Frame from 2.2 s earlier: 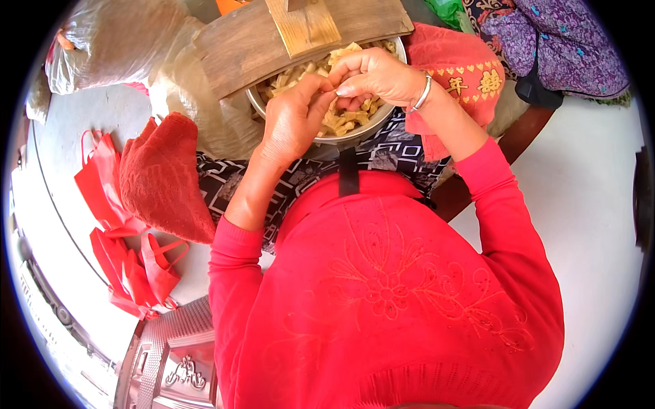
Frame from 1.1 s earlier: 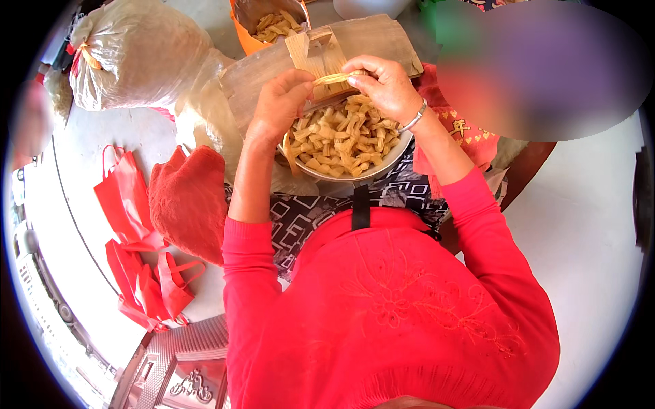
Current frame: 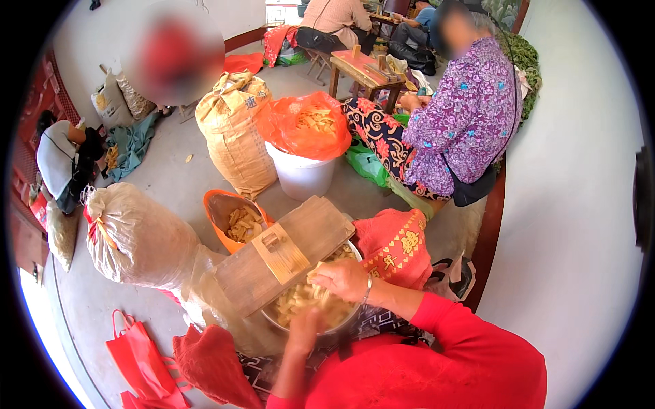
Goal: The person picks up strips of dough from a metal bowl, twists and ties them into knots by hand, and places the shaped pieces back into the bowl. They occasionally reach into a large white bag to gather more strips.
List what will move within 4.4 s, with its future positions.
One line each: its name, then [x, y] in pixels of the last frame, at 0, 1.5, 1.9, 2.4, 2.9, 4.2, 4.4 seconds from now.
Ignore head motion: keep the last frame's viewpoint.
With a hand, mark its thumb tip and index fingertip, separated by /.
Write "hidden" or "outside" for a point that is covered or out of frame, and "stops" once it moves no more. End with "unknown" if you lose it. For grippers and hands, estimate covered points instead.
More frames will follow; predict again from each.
pale yellow dough strip: [319, 294] [320, 300] [310, 289] [311, 305] [306, 284] [326, 331] [369, 373]
left hand: [316, 306]/[321, 314] [321, 309]/[314, 295] [306, 291]/[311, 292] [305, 313]/[302, 306] [297, 291]/[300, 290] [310, 328]/[309, 331] [345, 342]/[342, 335]
right hand: [314, 282]/[324, 279] [319, 301]/[312, 303] [315, 293]/[311, 290] [311, 291]/[306, 284] [312, 275]/[310, 277] [332, 309]/[347, 307] [375, 374]/[363, 376]

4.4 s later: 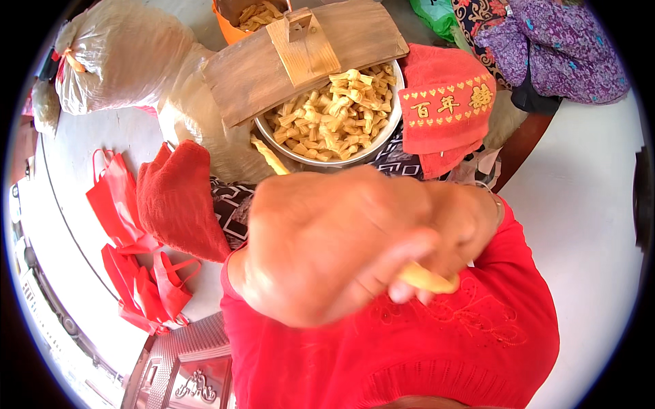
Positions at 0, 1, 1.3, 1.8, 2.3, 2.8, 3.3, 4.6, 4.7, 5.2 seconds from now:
pale yellow dough strip: [420, 276] [348, 125] [338, 114] [322, 127] [334, 124] [339, 120] [317, 65] [311, 103] [327, 107] [328, 148]
left hand: [421, 215]/[405, 193] [342, 136]/[340, 109] [346, 120]/[336, 105] [311, 141]/[309, 139] [325, 125]/[327, 133] [318, 123]/[321, 135] [290, 71]/[296, 70] [321, 106]/[325, 98] [328, 103]/[328, 85] [336, 161]/[337, 156]
right hand: [414, 271]/[393, 265] [349, 125]/[336, 128] [338, 125]/[331, 124] [351, 102]/[343, 83] [344, 121]/[338, 118] [361, 115]/[365, 115] [347, 63]/[345, 65] [365, 85]/[369, 85] [363, 98]/[367, 97] [366, 138]/[364, 130]

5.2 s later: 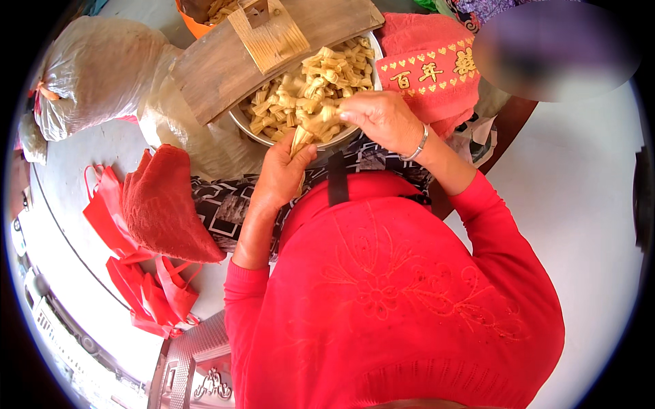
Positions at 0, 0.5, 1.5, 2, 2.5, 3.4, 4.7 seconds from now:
pale yellow dough strip: [307, 133] [343, 147] [327, 79] [327, 116] [315, 115] [322, 114] [283, 50]
left hand: [317, 146]/[318, 140] [335, 161]/[338, 165] [335, 109]/[340, 105] [334, 130]/[320, 101] [304, 132]/[309, 132] [317, 123]/[312, 128] [260, 59]/[266, 60]
right hand: [346, 118]/[343, 110] [326, 119]/[350, 118] [328, 73]/[319, 62] [323, 116]/[311, 117] [330, 99]/[323, 97] [333, 124]/[334, 110] [301, 38]/[296, 42]

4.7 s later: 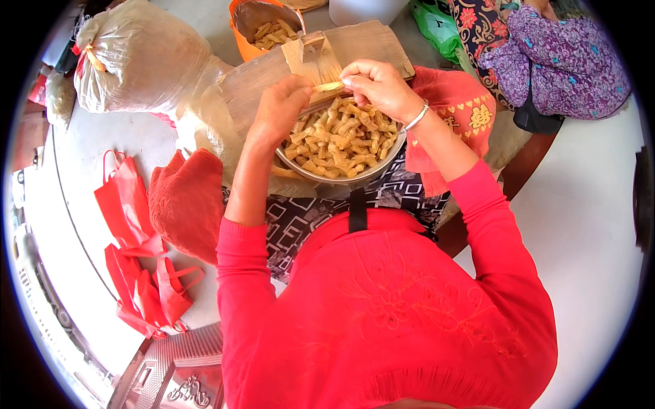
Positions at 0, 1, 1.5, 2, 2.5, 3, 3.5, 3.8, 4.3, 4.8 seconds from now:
pale yellow dough strip: [329, 87] [344, 131] [350, 122] [351, 148] [347, 141] [341, 130] [335, 146] [347, 141] [355, 134] [333, 100]
left hand: [307, 91]/[312, 93] [343, 148]/[340, 158] [361, 139]/[364, 136] [339, 157]/[341, 143] [341, 137]/[337, 133] [335, 133]/[341, 136] [325, 159]/[324, 154] [333, 147]/[330, 141] [341, 137]/[340, 141] [317, 108]/[320, 108]
right hand: [346, 80]/[341, 82] [349, 132]/[361, 139] [348, 118]/[339, 109] [347, 150]/[343, 154] [348, 146]/[346, 143] [346, 141]/[344, 136] [359, 116]/[351, 112] [362, 143]/[363, 146] [364, 130]/[360, 131] [351, 90]/[347, 91]

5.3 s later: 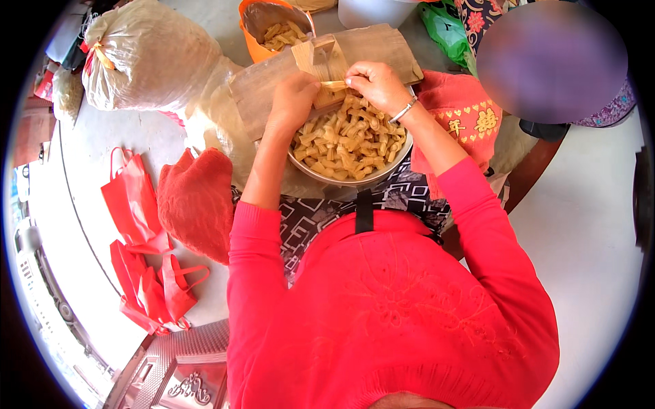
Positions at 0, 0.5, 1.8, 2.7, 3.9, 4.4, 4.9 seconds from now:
pale yellow dough strip: [333, 85] [323, 120] [368, 138] [362, 147] [362, 154] [338, 96] [312, 81]
left hand: [317, 82]/[316, 85] [310, 115]/[313, 116] [360, 155]/[359, 147] [349, 155]/[359, 165] [349, 159]/[346, 157] [321, 101]/[325, 103] [308, 84]/[305, 86]
right hand: [349, 80]/[350, 81] [374, 105]/[377, 102] [368, 139]/[368, 134] [367, 132]/[366, 130] [376, 156]/[372, 154] [356, 89]/[352, 91] [355, 84]/[355, 84]

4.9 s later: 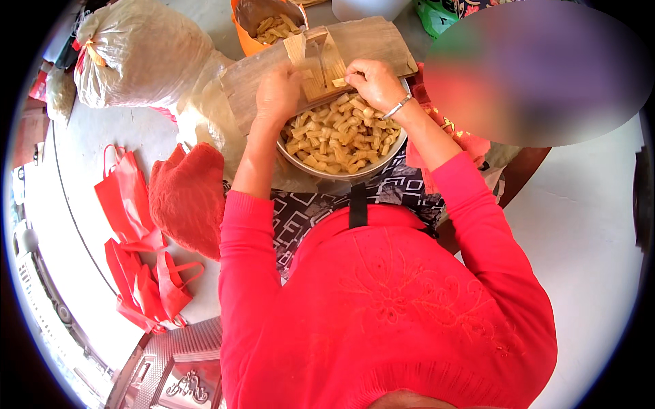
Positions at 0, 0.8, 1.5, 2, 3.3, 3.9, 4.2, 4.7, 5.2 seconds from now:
pale yellow dough strip: [305, 75] [339, 192] [353, 139] [348, 153] [352, 161] [282, 150] [288, 128] [318, 148] [324, 140]
left hand: [301, 78]/[298, 79] [330, 135]/[331, 151] [341, 154]/[341, 145] [352, 158]/[345, 142] [344, 168]/[341, 162] [270, 137]/[284, 136] [297, 146]/[302, 140] [306, 154]/[303, 152] [319, 144]/[317, 141]
right hand: [349, 77]/[348, 77] [342, 195]/[335, 199] [349, 142]/[359, 149] [347, 154]/[340, 152] [361, 162]/[361, 161] [324, 186]/[305, 173] [314, 182]/[307, 173] [325, 143]/[319, 140] [324, 132]/[323, 131]

